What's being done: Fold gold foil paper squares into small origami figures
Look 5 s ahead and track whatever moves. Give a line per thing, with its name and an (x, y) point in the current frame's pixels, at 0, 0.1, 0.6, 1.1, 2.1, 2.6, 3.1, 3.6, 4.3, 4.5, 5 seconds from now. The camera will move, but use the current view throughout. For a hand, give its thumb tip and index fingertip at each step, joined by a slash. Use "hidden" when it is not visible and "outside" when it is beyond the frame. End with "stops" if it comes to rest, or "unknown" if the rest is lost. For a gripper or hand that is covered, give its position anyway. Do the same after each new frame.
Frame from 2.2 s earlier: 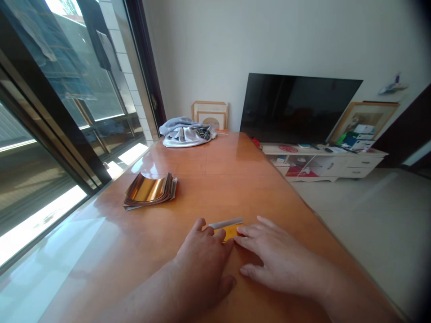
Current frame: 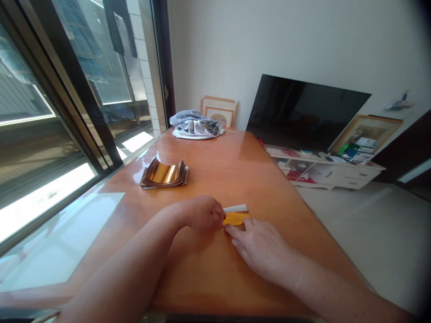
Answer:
left hand: (216, 223)/(221, 226) (215, 221)/(223, 226) (215, 216)/(224, 217) (221, 218)/(227, 220) (226, 214)/(228, 211) (227, 214)/(229, 217) (230, 212)/(229, 217) (225, 214)/(228, 216) (222, 215)/(225, 215) (222, 215)/(225, 216) (226, 217)/(229, 216)
right hand: (237, 238)/(228, 232) (236, 240)/(226, 231) (231, 244)/(223, 232) (243, 233)/(237, 225) (247, 215)/(242, 218) (254, 216)/(249, 216) (256, 215)/(245, 210) (250, 218)/(245, 222) (253, 207)/(248, 209) (247, 211)/(245, 212) (249, 214)/(251, 215)

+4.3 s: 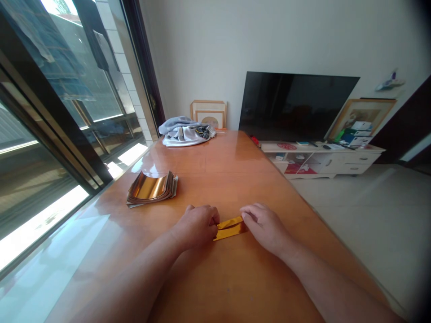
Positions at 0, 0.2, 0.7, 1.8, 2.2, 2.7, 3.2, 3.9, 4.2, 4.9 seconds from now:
folded gold foil paper: (228, 228) (227, 229) (229, 229) (238, 231) (235, 234) (233, 234) (231, 235) (230, 229) stops
left hand: (213, 228)/(217, 227) (213, 229)/(217, 228) (217, 230)/(220, 229) (229, 244)/(233, 248) (223, 243)/(234, 244) (221, 239)/(234, 242) (223, 239)/(234, 242) (218, 232)/(229, 234) (218, 232)/(225, 234) (220, 237)/(221, 236)
right hand: (246, 215)/(241, 217) (240, 220)/(238, 221) (242, 224)/(243, 225) (242, 218)/(237, 213) (249, 240)/(243, 240) (242, 251)/(239, 247) (243, 250)/(235, 247) (241, 243)/(231, 244) (240, 243)/(231, 245) (241, 233)/(234, 234)

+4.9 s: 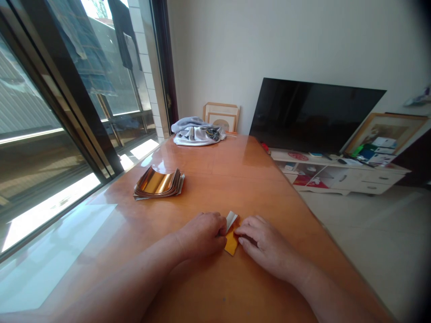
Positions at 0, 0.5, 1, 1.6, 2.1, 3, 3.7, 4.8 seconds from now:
left hand: (222, 241)/(222, 240) (222, 239)/(228, 242) (217, 239)/(228, 239) (224, 232)/(216, 232) (217, 230)/(217, 231) (217, 231)/(220, 229) (216, 233)/(217, 233) (223, 232)/(220, 232)
right hand: (243, 240)/(236, 240) (243, 239)/(236, 231) (239, 252)/(233, 247) (237, 251)/(229, 246) (242, 237)/(233, 233) (248, 227)/(241, 226) (252, 227)/(248, 228) (250, 227)/(248, 232)

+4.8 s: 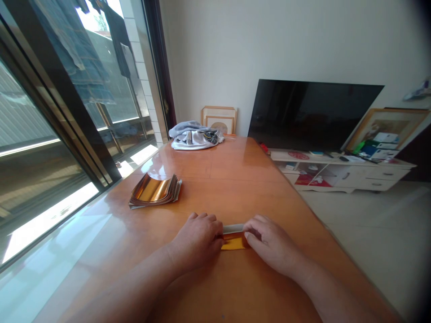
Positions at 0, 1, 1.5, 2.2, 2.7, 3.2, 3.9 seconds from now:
folded gold foil paper: (233, 237) (233, 238) (234, 242) (228, 241) (225, 242) (228, 237) (235, 239)
left hand: (221, 241)/(218, 241) (215, 236)/(221, 233) (215, 235)/(220, 237) (215, 237)/(220, 233) (208, 230)/(214, 226) (216, 242)/(219, 245) (215, 244)/(225, 250)
right hand: (250, 234)/(248, 240) (253, 233)/(246, 227) (256, 235)/(252, 238) (240, 252)/(232, 250) (229, 249)/(226, 250) (233, 246)/(231, 251) (241, 250)/(240, 256)

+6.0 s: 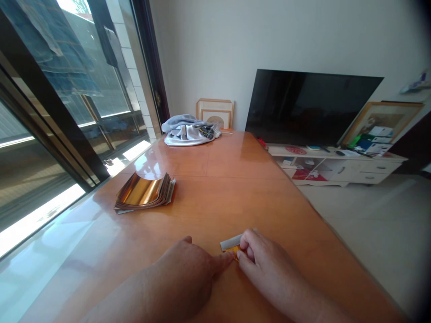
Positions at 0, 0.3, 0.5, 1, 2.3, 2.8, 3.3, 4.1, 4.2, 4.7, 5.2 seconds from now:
folded gold foil paper: (236, 245) (236, 246) (237, 246) (235, 247) (236, 249) (238, 248) (240, 252) stops
left hand: (215, 277)/(234, 261) (214, 280)/(233, 259) (215, 281)/(232, 261) (216, 280)/(234, 258) (222, 281)/(223, 275) (220, 268)/(218, 272) (223, 266)/(216, 272) (222, 268)/(215, 273) (222, 267)/(215, 272) (219, 265)/(218, 267) (223, 273)/(219, 279)
right hand: (246, 255)/(246, 256) (247, 255)/(248, 259) (246, 257)/(248, 260) (245, 256)/(244, 263) (244, 255)/(238, 257) (244, 268)/(240, 268) (252, 276)/(242, 274) (257, 281)/(251, 286) stops

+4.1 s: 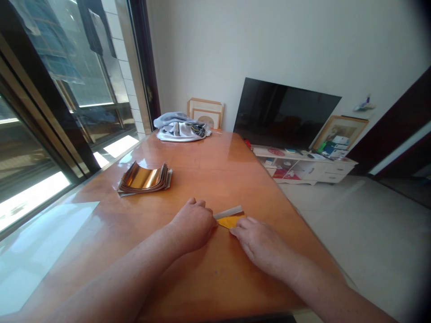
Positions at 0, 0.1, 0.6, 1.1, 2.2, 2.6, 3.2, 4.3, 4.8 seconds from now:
left hand: (215, 228)/(209, 233) (214, 227)/(209, 233) (212, 225)/(212, 228) (215, 230)/(212, 237) (230, 232)/(223, 236) (229, 226)/(225, 229) (227, 228)/(223, 230) (231, 230)/(228, 232) (231, 229)/(227, 231)
right hand: (239, 234)/(235, 240) (239, 234)/(235, 240) (239, 234)/(235, 239) (239, 234)/(234, 239) (239, 212)/(240, 211) (244, 211)/(245, 215) (245, 212)/(246, 212) (244, 239)/(240, 236) (240, 237)/(240, 236)

